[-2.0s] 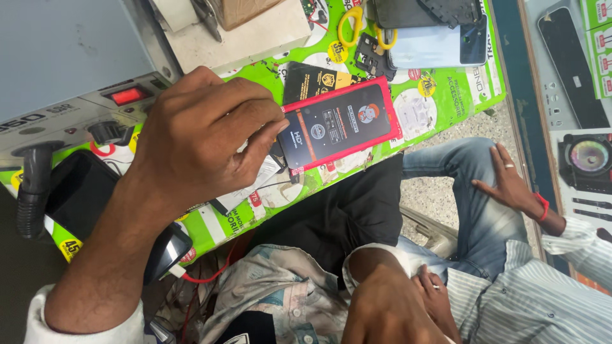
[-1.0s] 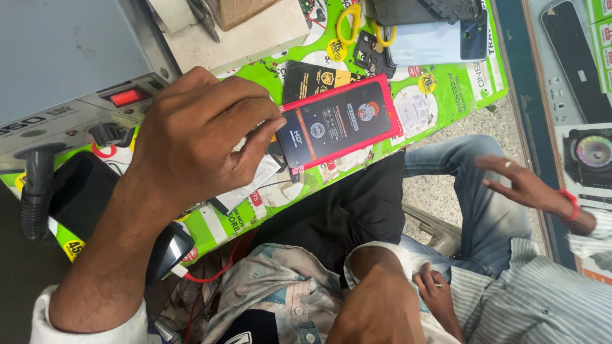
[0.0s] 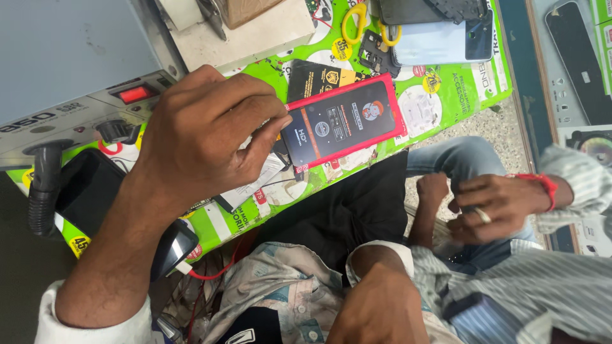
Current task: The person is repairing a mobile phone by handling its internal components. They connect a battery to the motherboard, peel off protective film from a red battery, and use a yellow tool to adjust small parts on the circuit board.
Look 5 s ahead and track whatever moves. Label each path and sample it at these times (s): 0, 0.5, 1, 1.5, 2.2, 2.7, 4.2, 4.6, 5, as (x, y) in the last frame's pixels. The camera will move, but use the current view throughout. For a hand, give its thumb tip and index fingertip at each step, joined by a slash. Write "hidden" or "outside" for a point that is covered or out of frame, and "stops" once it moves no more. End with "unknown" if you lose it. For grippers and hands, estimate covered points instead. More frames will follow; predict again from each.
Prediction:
phone display with red-edged protective film: (342, 122) (343, 123) (342, 123) (342, 123) (341, 123) (337, 120) (329, 123) (339, 121) (340, 121)
right hand: (422, 161)/(403, 159) (381, 168)/(368, 161) (357, 172)/(350, 163) (347, 172)/(346, 163) (360, 188)/(367, 178) (309, 192)/(321, 183) (313, 177)/(312, 137) (313, 177)/(319, 129) (317, 177)/(324, 128)

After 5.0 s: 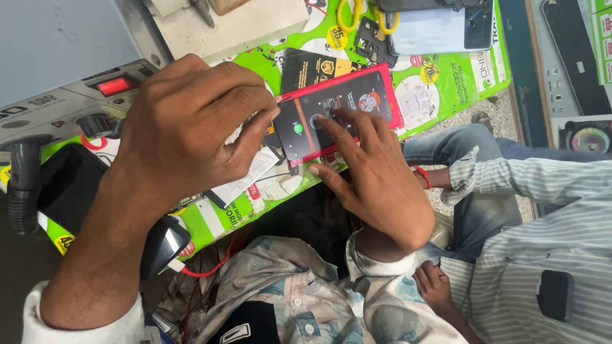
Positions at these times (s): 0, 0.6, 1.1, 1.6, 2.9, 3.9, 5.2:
right hand: (313, 170)/(321, 119) (323, 180)/(331, 129) (348, 144)/(368, 130) (337, 142)/(343, 130) (323, 135)/(340, 119) (321, 139)/(334, 122) (324, 147)/(338, 134)

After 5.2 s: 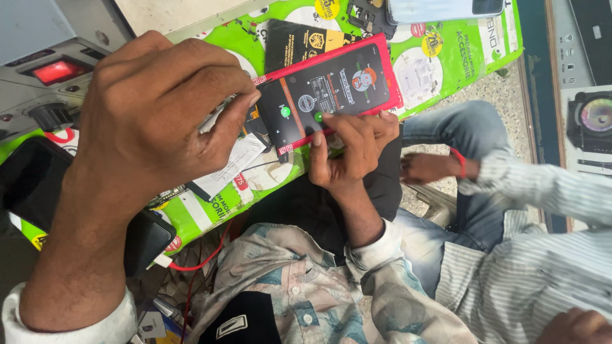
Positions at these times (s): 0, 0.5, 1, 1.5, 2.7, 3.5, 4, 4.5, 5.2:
right hand: (315, 132)/(330, 118) (313, 136)/(321, 127) (375, 109)/(376, 102) (373, 110)/(373, 102) (378, 112)/(377, 105) (375, 106)/(372, 104) (290, 160)/(289, 138) (290, 152)/(297, 135) (293, 145)/(305, 124)

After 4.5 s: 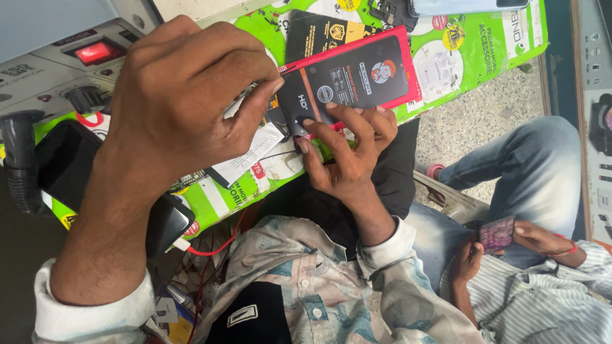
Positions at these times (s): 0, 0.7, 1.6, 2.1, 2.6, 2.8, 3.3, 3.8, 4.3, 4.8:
right hand: (302, 142)/(311, 126) (306, 136)/(319, 115) (398, 105)/(402, 95) (368, 112)/(374, 95) (325, 123)/(337, 98) (316, 131)/(334, 102) (326, 126)/(339, 96) (320, 126)/(340, 103) (320, 129)/(337, 105) (324, 125)/(338, 111)

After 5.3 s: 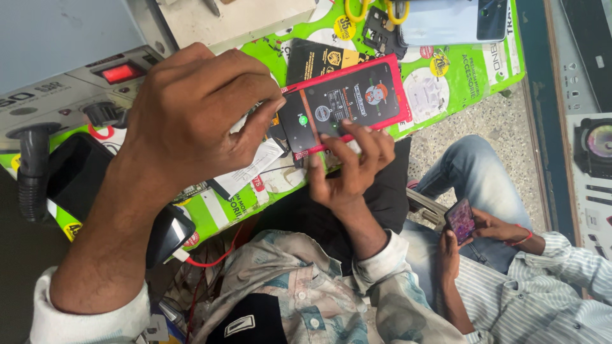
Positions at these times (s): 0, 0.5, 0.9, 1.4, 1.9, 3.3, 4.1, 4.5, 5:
phone display with red-edged protective film: (340, 105) (343, 105) (344, 105) (345, 105) (342, 104) (337, 109) (325, 118) (323, 112) (325, 112)
left hand: (276, 101)/(267, 98) (277, 100)/(268, 97) (275, 102)/(267, 99) (276, 102)/(267, 100) (275, 100)/(268, 96) (271, 103)/(264, 101) (265, 117)/(271, 111) (262, 115)/(274, 109) (271, 126)/(275, 115)
right hand: (313, 153)/(326, 136) (291, 162)/(298, 139) (308, 157)/(315, 135) (374, 126)/(375, 110) (301, 155)/(312, 127) (323, 143)/(333, 120) (307, 106)/(313, 78) (306, 118)/(317, 104) (298, 119)/(312, 106)

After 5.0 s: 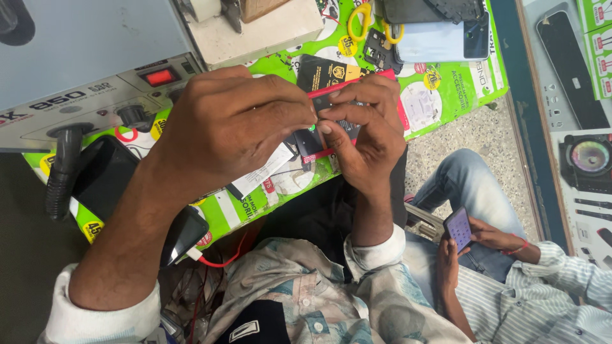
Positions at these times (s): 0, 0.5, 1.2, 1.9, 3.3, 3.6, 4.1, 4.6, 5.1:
phone display with red-edged protective film: (344, 115) (347, 112) (348, 113) (348, 113) (351, 115) (351, 115) (351, 115) (354, 112) (357, 111)
left hand: (298, 125)/(305, 115) (311, 126)/(303, 110) (305, 127)/(302, 114) (298, 124)/(291, 110) (306, 130)/(305, 115) (304, 127)/(306, 112) (304, 128)/(305, 113) (311, 138)/(311, 119) (298, 134)/(295, 125)
right hand: (316, 123)/(330, 111) (319, 117)/(331, 105) (312, 122)/(324, 113) (335, 116)/(348, 108) (314, 130)/(324, 117) (314, 131)/(324, 118) (315, 130)/(325, 119) (308, 134)/(321, 122) (300, 138)/(317, 118)

